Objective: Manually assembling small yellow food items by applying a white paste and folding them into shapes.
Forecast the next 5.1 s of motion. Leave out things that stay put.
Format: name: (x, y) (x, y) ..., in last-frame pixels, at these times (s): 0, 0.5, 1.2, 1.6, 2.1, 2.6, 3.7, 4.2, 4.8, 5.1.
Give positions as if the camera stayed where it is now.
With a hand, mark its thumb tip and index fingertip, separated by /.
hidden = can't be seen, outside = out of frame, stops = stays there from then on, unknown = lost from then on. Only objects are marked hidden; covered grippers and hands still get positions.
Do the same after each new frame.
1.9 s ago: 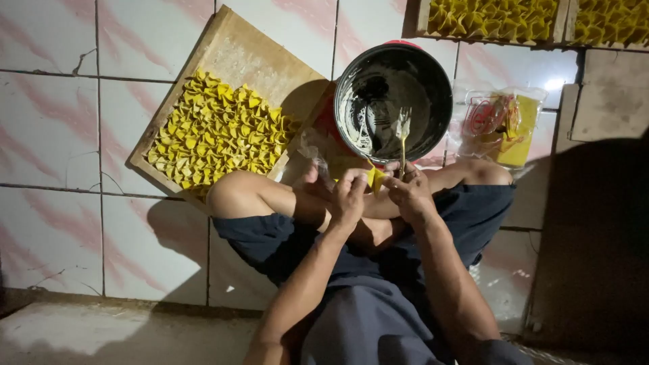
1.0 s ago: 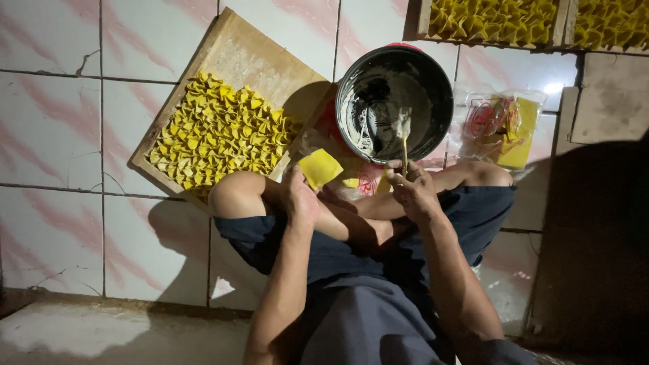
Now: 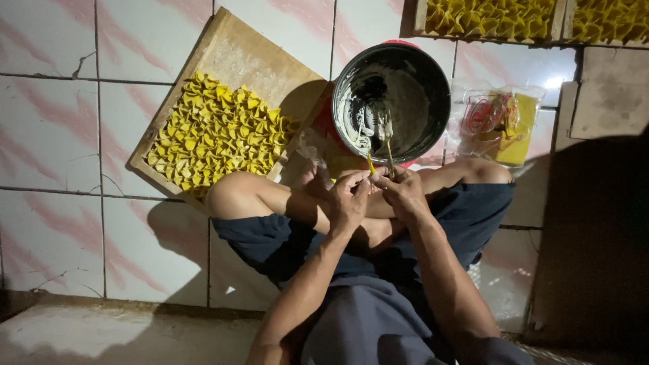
metal fork: (388, 147) (385, 145) (390, 144) (396, 142) (394, 144) (401, 141) hidden hidden hidden hidden
yellow dough wrapper: (371, 168) (370, 168) (367, 172) (366, 171) (359, 177) (354, 179) (337, 174) stops
left hand: (363, 180)/(367, 172) (378, 180)/(370, 174) (368, 177)/(368, 175) (372, 178)/(371, 178) (361, 180)/(360, 183) (346, 178)/(349, 180) (336, 181)/(333, 177) (317, 170)/(319, 163) (325, 164)/(328, 161) (321, 161)/(323, 159)
right hand: (369, 175)/(373, 175) (376, 175)/(381, 182) (370, 177)/(376, 174) (374, 172)/(380, 170) (382, 179)/(385, 175) (388, 176)/(390, 169) (430, 137)/(429, 140) (415, 128)/(414, 127) (420, 107)/(420, 111) (421, 128)/(424, 135)

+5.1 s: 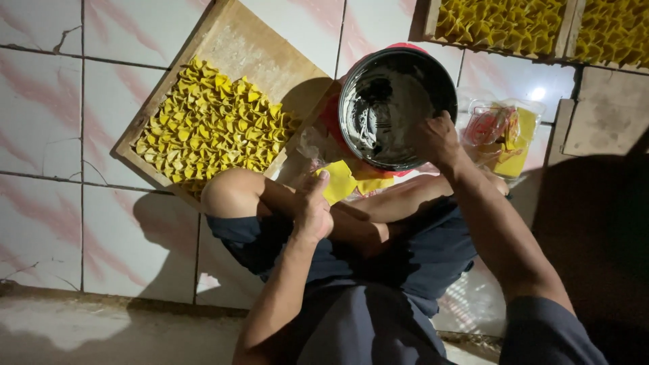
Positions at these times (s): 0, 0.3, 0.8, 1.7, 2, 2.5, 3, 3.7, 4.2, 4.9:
metal fork: hidden (417, 139) (398, 146) (389, 166) (388, 172) (417, 172) (417, 162) (428, 163) (426, 164) (420, 164)
yellow dough wrapper: (337, 180) (339, 176) (370, 150) (372, 154) (372, 163) (359, 156) (381, 182) (396, 182) (395, 184) (388, 184)
left hand: (325, 166)/(327, 164) (324, 167)/(328, 167) (352, 141)/(361, 139) (354, 144)/(358, 143) (355, 150)/(351, 146) (337, 140)/(342, 135) (386, 166)/(387, 168) (390, 181)/(390, 176) (387, 186)/(389, 180) (380, 183)/(381, 183)
right hand: (423, 136)/(425, 143) (428, 142)/(421, 136) (422, 164)/(416, 168) (403, 181)/(396, 171) (415, 190)/(404, 182) (432, 186)/(427, 180) (395, 184)/(401, 185) (398, 179)/(404, 176) (392, 182)/(404, 164) (388, 185)/(401, 158)

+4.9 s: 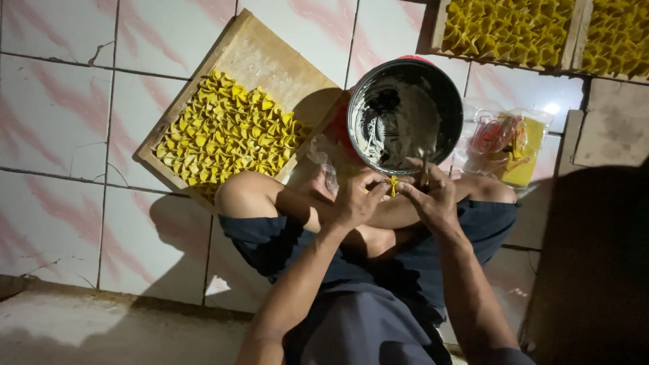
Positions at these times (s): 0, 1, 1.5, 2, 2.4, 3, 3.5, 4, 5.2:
metal fork: (425, 164) (417, 144) (412, 150) (435, 136) (427, 136) (422, 131) (426, 139) (428, 140) (401, 140)
yellow dough wrapper: (393, 185) (377, 176) (383, 175) (350, 168) (243, 88) (243, 82) hidden hidden hidden
yellow dough wrapper: (382, 190) (382, 190) (382, 190) (382, 190) (382, 190) (382, 190) (382, 190) (382, 190) (357, 188)
left hand: (386, 184)/(387, 184) (371, 177)/(371, 167) (383, 176)/(377, 168) (349, 168)/(344, 162) (245, 90)/(245, 84) (244, 88)/(244, 80) (273, 91)/(272, 81) (365, 188)/(360, 189) (356, 177)/(356, 161)
right hand: (393, 186)/(406, 159) (397, 177)/(401, 166) (380, 185)/(391, 173) (416, 160)/(427, 168) (414, 157)/(419, 160) (406, 147)/(416, 159) (414, 154)/(418, 161) (421, 159)/(418, 164) (413, 158)/(417, 174)

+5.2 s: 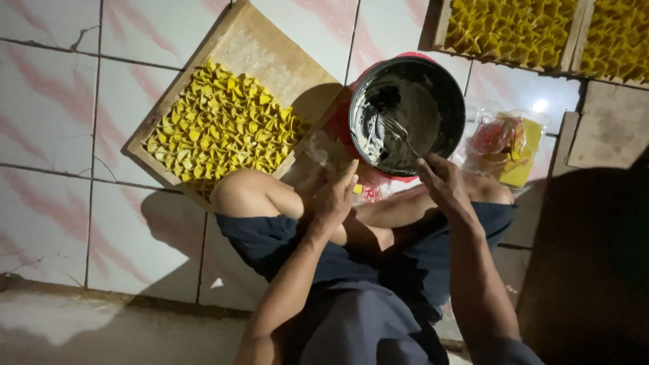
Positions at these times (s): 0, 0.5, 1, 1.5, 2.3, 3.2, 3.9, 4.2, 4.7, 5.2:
metal fork: (405, 141) hidden hidden hidden (426, 162) (423, 154) (400, 168) (430, 151) hidden hidden
yellow dough wrapper: (357, 188) (355, 190) (355, 194) (367, 180) (364, 168) (377, 154) (376, 154) (365, 148) (363, 154) (355, 154)
left hand: (357, 177)/(357, 160) (358, 183)/(359, 182) (354, 177)/(352, 184) (371, 172)/(372, 167) (361, 151)/(363, 157) (366, 140)/(366, 137) (353, 137)/(371, 132) (347, 131)/(356, 133) (351, 135)/(356, 144) (347, 137)/(353, 143)
right hand: (416, 159)/(419, 176) (453, 150)/(457, 141) (439, 148)/(440, 150) (438, 144)/(440, 156) (456, 180)/(446, 161) (437, 178)/(435, 163) (429, 191)/(423, 180) (447, 166)/(445, 157) (434, 149)/(434, 152) (425, 152)/(431, 156)

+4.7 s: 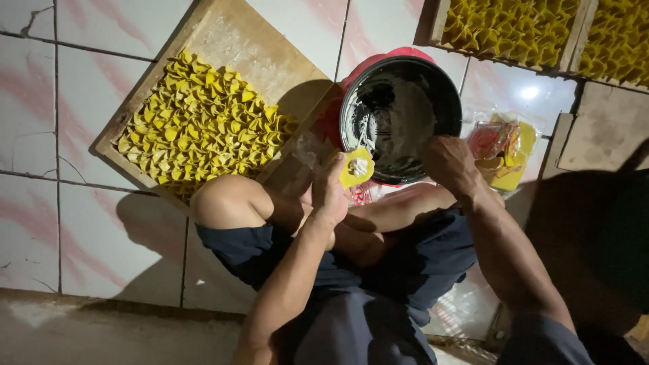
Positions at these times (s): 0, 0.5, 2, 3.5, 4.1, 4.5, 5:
metal fork: hidden hidden (434, 180) (442, 182) (437, 173) (427, 174) (419, 161)
yellow dough wrapper: (356, 167) (347, 167) (387, 202) (400, 206) (398, 206) (396, 210) (366, 189)
left hand: (344, 147)/(348, 156) (339, 150)/(345, 154) (389, 185)/(389, 187) (396, 207)/(400, 201) (393, 209)/(400, 191) (394, 209)/(407, 210) (358, 194)/(364, 191)
right hand: (429, 156)/(429, 159) (421, 162)/(426, 165) (396, 200)/(399, 191) (402, 205)/(419, 183) (402, 205)/(424, 173) (399, 206)/(416, 172) (400, 185)/(411, 161)

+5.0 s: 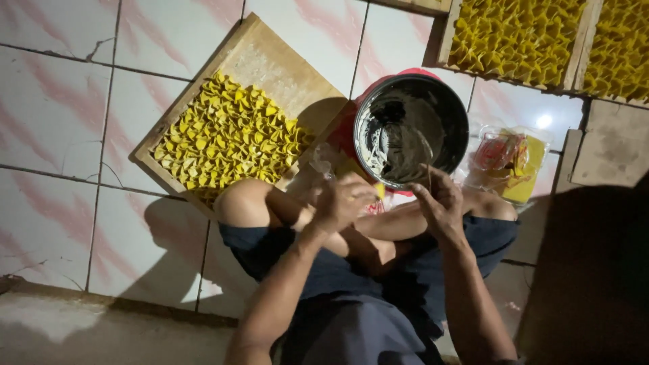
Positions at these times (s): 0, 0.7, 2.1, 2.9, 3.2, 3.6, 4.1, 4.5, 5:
metal fork: (428, 164) (425, 151) (455, 162) (414, 181) (421, 164) hidden hidden hidden (412, 175)
yellow dough wrapper: (378, 190) (243, 80) hidden hidden hidden hidden hidden hidden hidden
yellow dough wrapper: hidden hidden (359, 202) (362, 203) (365, 197) (371, 183) (367, 177) (367, 180) (379, 172)
left hand: (371, 195)/(376, 192) (242, 82)/(243, 74) (352, 192)/(349, 194) (360, 193)/(357, 185) (359, 188)/(352, 185) (368, 171)/(371, 169) (364, 168)/(365, 166) (363, 168)/(364, 168) (365, 158)/(370, 161)
right hand: (411, 186)/(421, 164) (418, 183)/(426, 165) (440, 188)/(449, 172) (417, 194)/(423, 191) (415, 188)/(419, 180) (445, 172)/(442, 177) (438, 170)/(440, 177) (427, 178)/(426, 181) (440, 200)/(432, 183)

